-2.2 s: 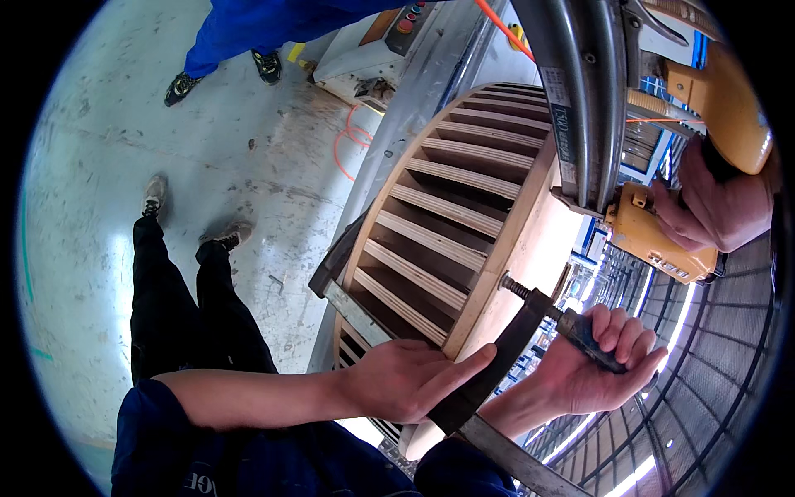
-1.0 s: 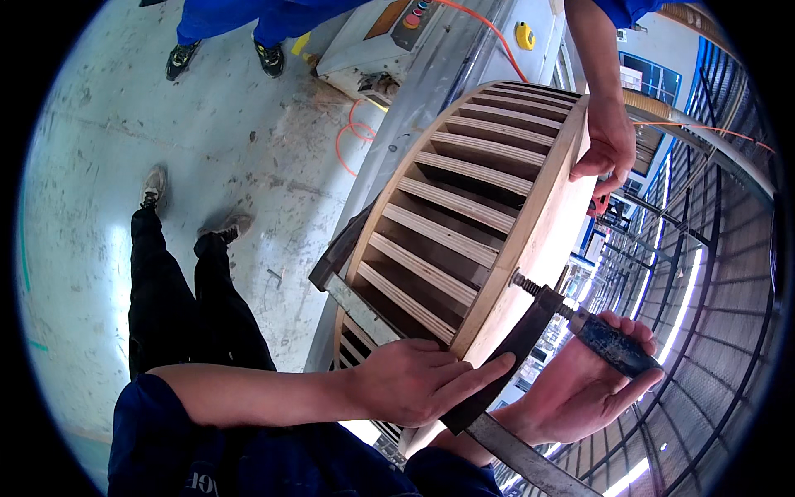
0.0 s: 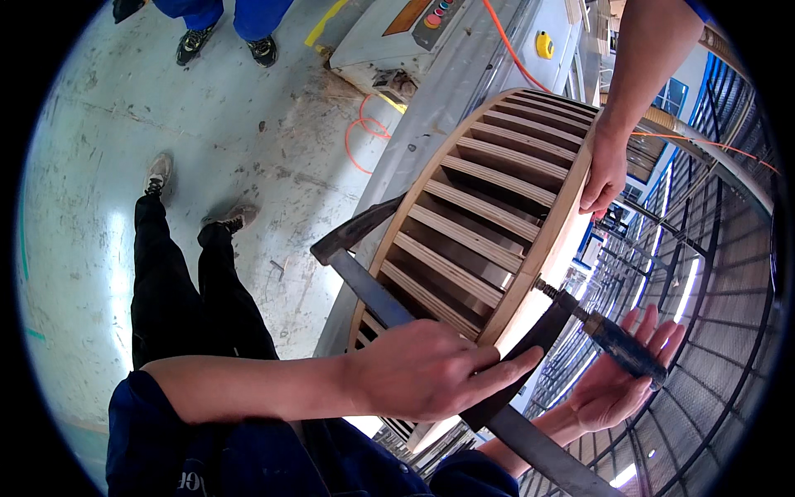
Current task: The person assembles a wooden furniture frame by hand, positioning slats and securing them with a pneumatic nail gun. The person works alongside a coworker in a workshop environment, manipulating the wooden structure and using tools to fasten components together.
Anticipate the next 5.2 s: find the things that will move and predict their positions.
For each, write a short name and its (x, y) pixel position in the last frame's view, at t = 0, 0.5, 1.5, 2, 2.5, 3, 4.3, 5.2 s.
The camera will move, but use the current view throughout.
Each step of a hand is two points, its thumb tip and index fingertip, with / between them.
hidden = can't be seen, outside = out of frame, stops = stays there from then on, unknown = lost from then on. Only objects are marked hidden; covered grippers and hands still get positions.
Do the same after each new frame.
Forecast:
long metal bar clamp with blue handle: (494, 410) (507, 396) (473, 475) (490, 391) hidden hidden outside (344, 496)
left hand: (486, 387)/(536, 348) (486, 372)/(539, 324) (435, 462)/(481, 421) (452, 494)/(483, 411) outside outside outside (311, 495)/(320, 482)
right hand: (657, 382)/(680, 328) (650, 369)/(683, 316) (540, 286)/(554, 238) (453, 347)/(501, 311) (419, 389)/(465, 375) (412, 399)/(456, 394) (336, 462)/(359, 443) (335, 482)/(332, 468)

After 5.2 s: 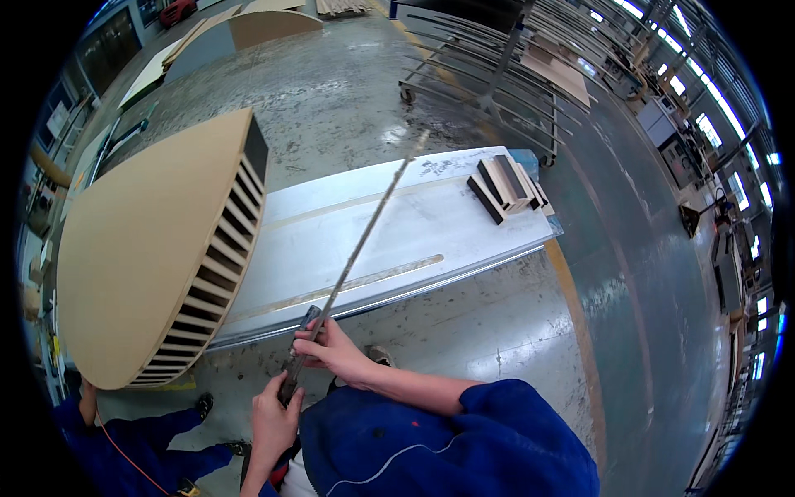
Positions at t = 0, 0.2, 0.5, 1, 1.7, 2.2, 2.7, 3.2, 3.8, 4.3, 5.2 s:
long metal bar clamp with blue handle: (316, 329) (381, 306) (434, 308) (468, 262) (442, 246) (367, 295) stops
left hand: (302, 391)/(288, 375) (346, 370)/(333, 351) (381, 361)/(375, 330) (390, 297)/(390, 280) (372, 280)/(373, 267) (297, 442)/(296, 444) (302, 445)/(300, 440) (178, 374)/(160, 369) (145, 358)/(151, 340) (147, 358)/(155, 343) (149, 361)/(155, 347)
right hand: (299, 342)/(306, 329) (357, 317)/(366, 310) (452, 294)/(456, 279) (480, 258)/(483, 247) (465, 232)/(475, 239) (415, 188)/(430, 129) (193, 315)/(163, 276) (163, 385)/(137, 360) (158, 384)/(141, 363) (162, 373)/(139, 353) (153, 353)/(132, 346)

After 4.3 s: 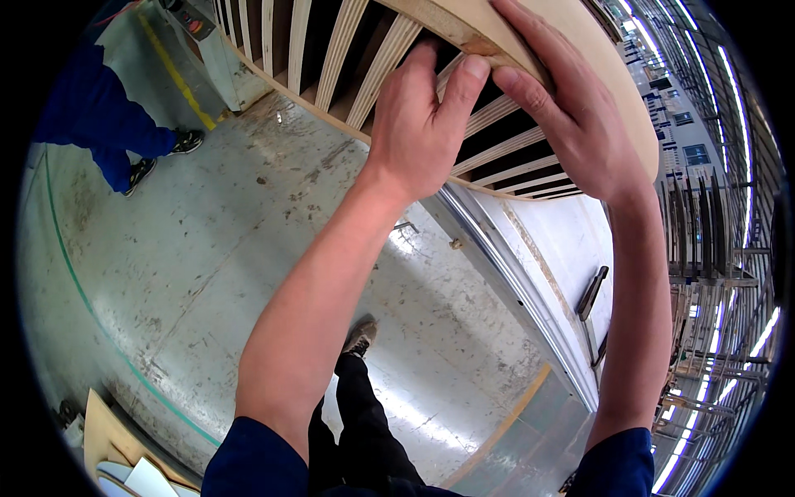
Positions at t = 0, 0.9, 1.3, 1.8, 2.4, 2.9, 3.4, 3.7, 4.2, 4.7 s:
left hand: (481, 58)/(460, 67) (460, 60)/(463, 72) (476, 75)/(455, 61) (509, 90)/(453, 100) (500, 82)/(461, 70) (477, 68)/(459, 75) (479, 72)/(458, 59) (483, 70)/(461, 64) (489, 73)/(466, 74) (477, 86)/(451, 61)
right hand: (487, 129)/(500, 33) (499, 81)/(496, 7) (491, 71)/outside outside outside (371, 14)/outside (349, 7)/outside (362, 16)/outside outside outside

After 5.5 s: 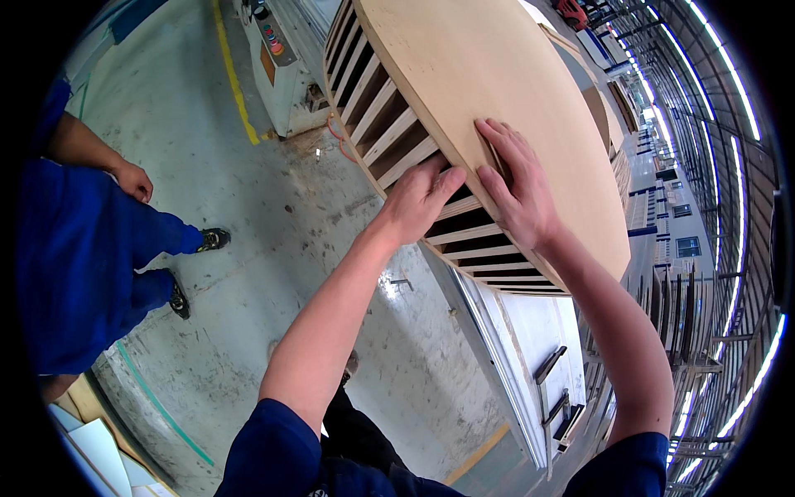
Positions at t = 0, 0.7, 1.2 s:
left hand: (464, 167)/(464, 157) (454, 194)/(443, 166) (260, 442)/(256, 439)
right hand: (483, 169)/(485, 123) (480, 173)/(483, 127) (451, 153)/(454, 120)

